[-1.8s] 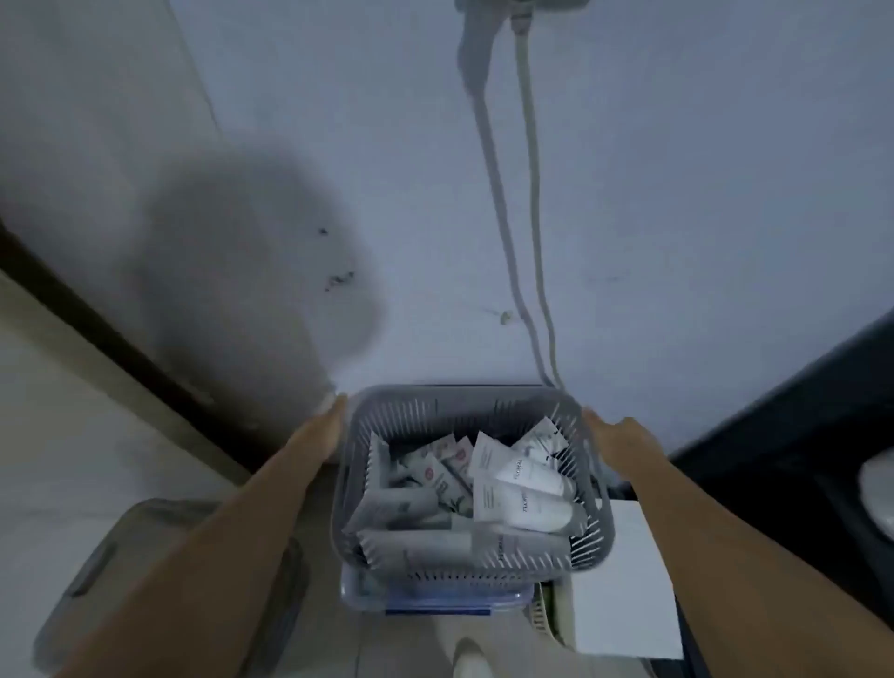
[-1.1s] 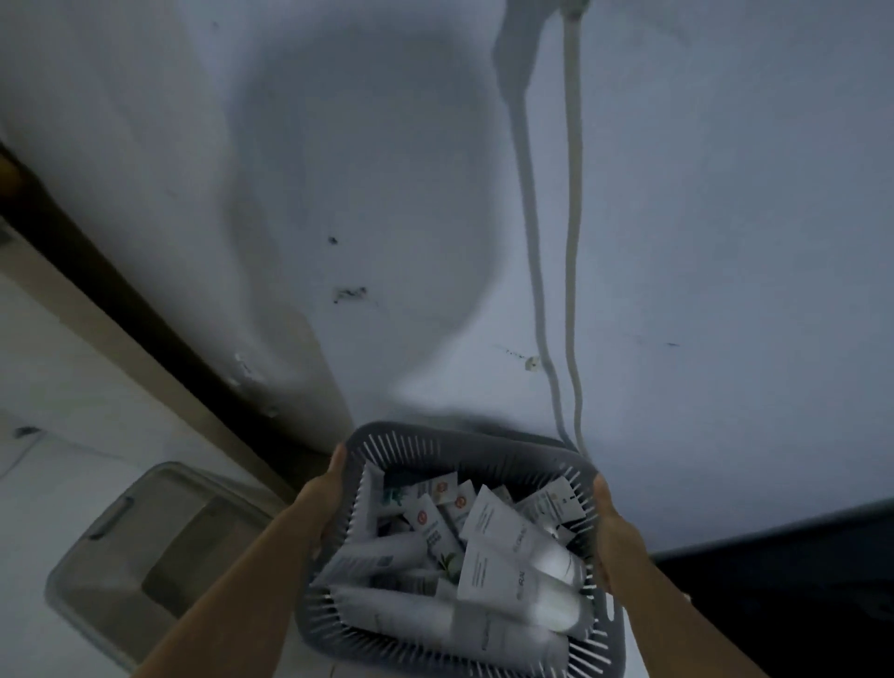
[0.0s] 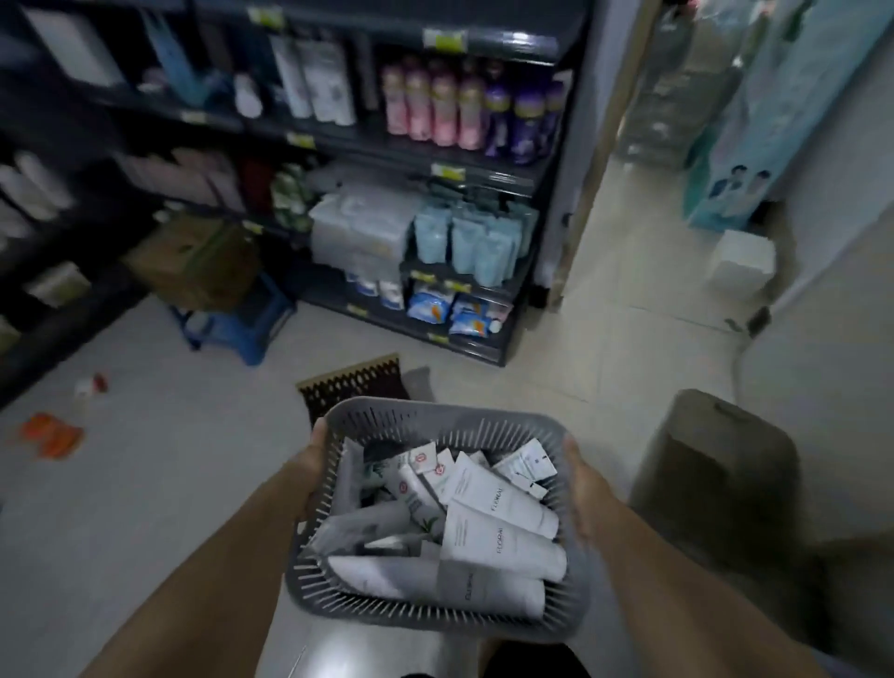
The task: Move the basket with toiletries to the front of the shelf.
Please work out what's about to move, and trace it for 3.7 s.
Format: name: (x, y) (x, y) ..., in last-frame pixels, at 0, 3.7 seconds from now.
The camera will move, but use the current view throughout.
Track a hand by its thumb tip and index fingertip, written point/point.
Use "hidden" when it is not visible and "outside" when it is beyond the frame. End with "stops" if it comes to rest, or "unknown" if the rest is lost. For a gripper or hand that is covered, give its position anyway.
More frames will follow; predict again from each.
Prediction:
gray plastic basket: (439, 514) (162, 216)
left hand: (330, 407)/(343, 478) (94, 156)/(92, 172)
right hand: (564, 435)/(546, 481) (198, 154)/(216, 193)

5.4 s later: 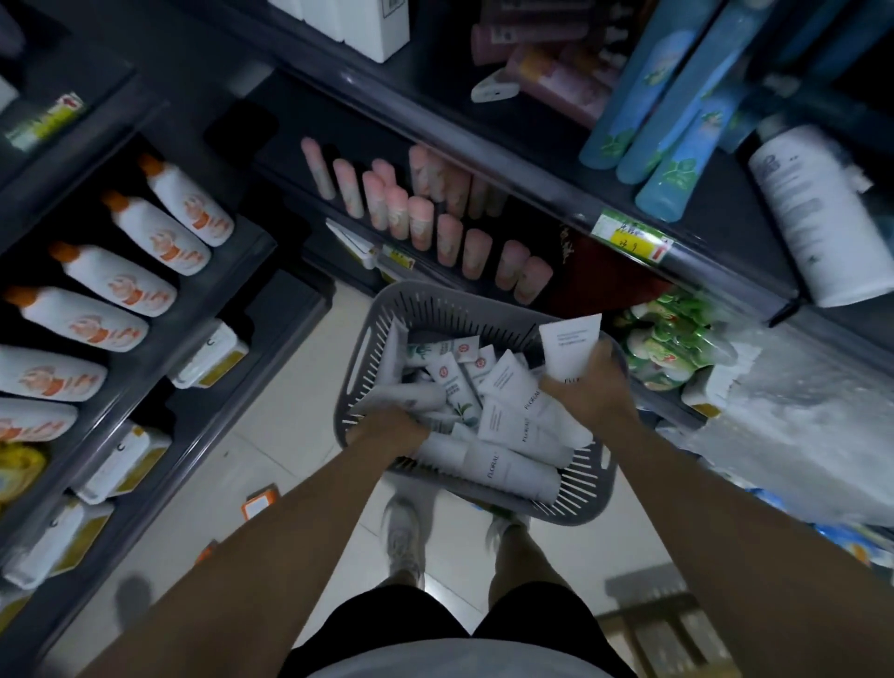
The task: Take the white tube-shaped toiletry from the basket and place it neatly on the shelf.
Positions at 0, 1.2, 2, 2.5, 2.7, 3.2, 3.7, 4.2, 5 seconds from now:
white FLORAL tube: (570, 375) (606, 407) outside hidden hidden hidden hidden hidden hidden
white FLORAL tube: (433, 447) (434, 390) outside hidden hidden hidden hidden hidden hidden
left hand: (422, 424)/(403, 431) (460, 364)/(448, 371) outside unknown
right hand: (541, 378)/(589, 346) (575, 387)/(637, 379) outside unknown

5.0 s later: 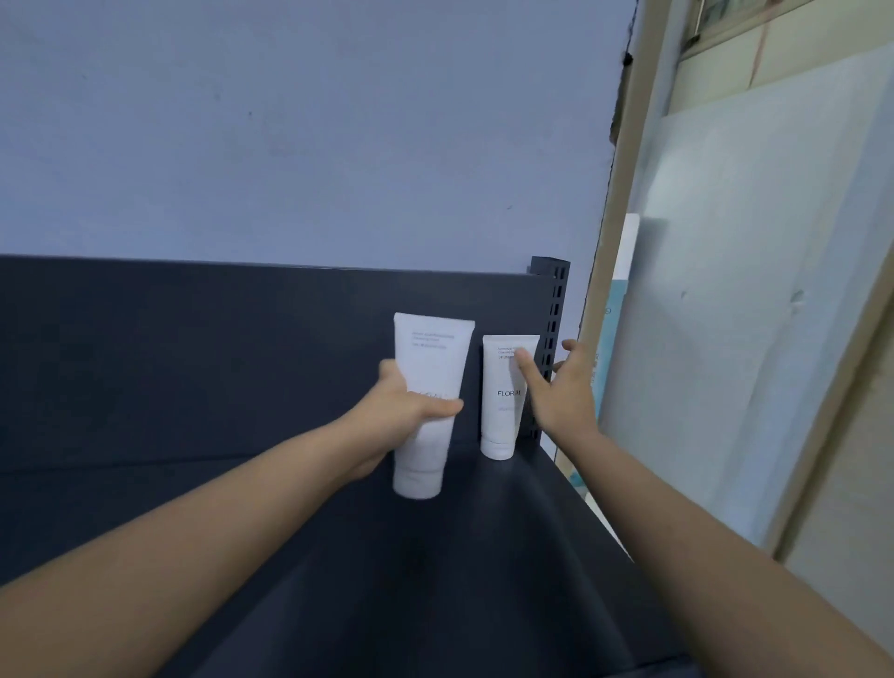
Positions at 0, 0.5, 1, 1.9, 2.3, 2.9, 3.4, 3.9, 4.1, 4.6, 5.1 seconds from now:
white FLORAL tube: (504, 396) (492, 382) stops
white FLORAL tube: (426, 405) (519, 408) (523, 417) hidden hidden hidden hidden hidden hidden hidden hidden
left hand: (461, 400)/(422, 365) (549, 406)/(507, 377) (554, 431)/(510, 393) outside unknown
right hand: (521, 348)/(560, 340) (554, 361)/(536, 381) (548, 374)/(532, 395) outside unknown

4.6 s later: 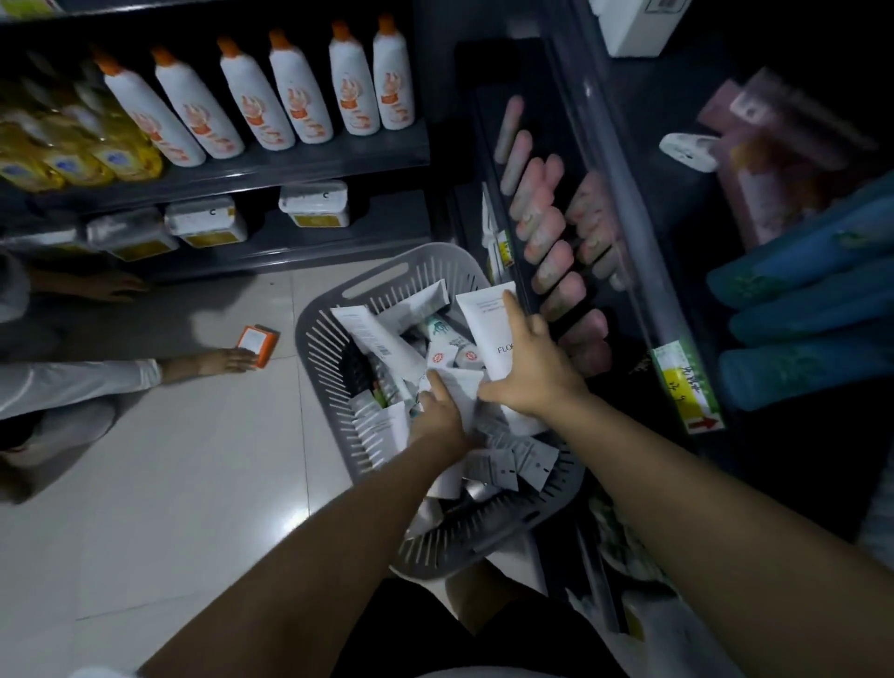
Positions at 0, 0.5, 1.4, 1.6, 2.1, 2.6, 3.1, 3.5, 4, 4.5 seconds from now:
white FLORAL tube: (501, 356) (619, 382) hidden hidden hidden hidden hidden hidden hidden hidden
white FLORAL tube: (451, 426) (416, 312) hidden hidden hidden hidden hidden hidden hidden hidden
left hand: (481, 437)/(425, 369) (441, 346)/(420, 261) unknown
right hand: (479, 389)/(509, 288) (561, 411)/(666, 277) unknown

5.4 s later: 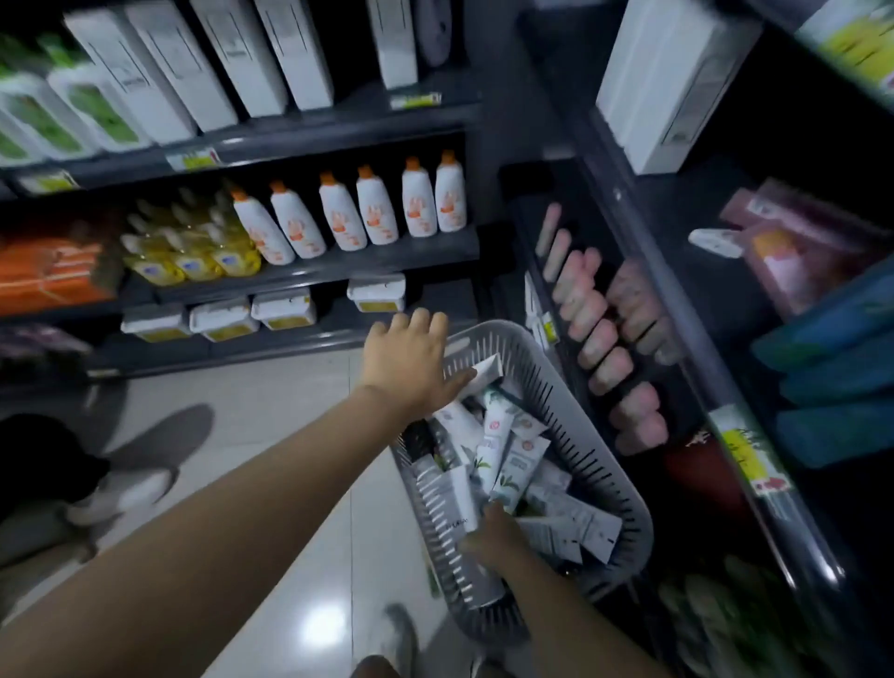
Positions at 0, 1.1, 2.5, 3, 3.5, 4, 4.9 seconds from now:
white FLORAL tube: (471, 531) (546, 480) hidden hidden hidden hidden hidden
left hand: (476, 361)/(436, 317) (482, 525)/(442, 481) unknown
right hand: (463, 539)/(487, 505) (520, 505)/(552, 467) unknown

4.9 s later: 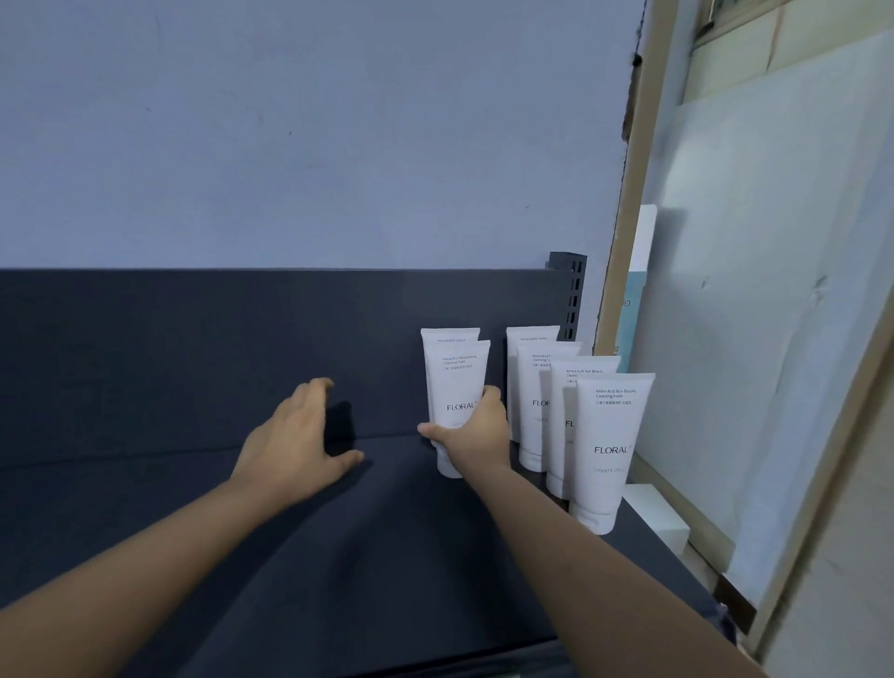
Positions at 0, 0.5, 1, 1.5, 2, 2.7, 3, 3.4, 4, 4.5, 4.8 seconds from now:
left hand: (368, 448)/(331, 379) (247, 492)/(206, 418) unknown
right hand: (418, 428)/(470, 398) (348, 485)/(409, 404) unknown

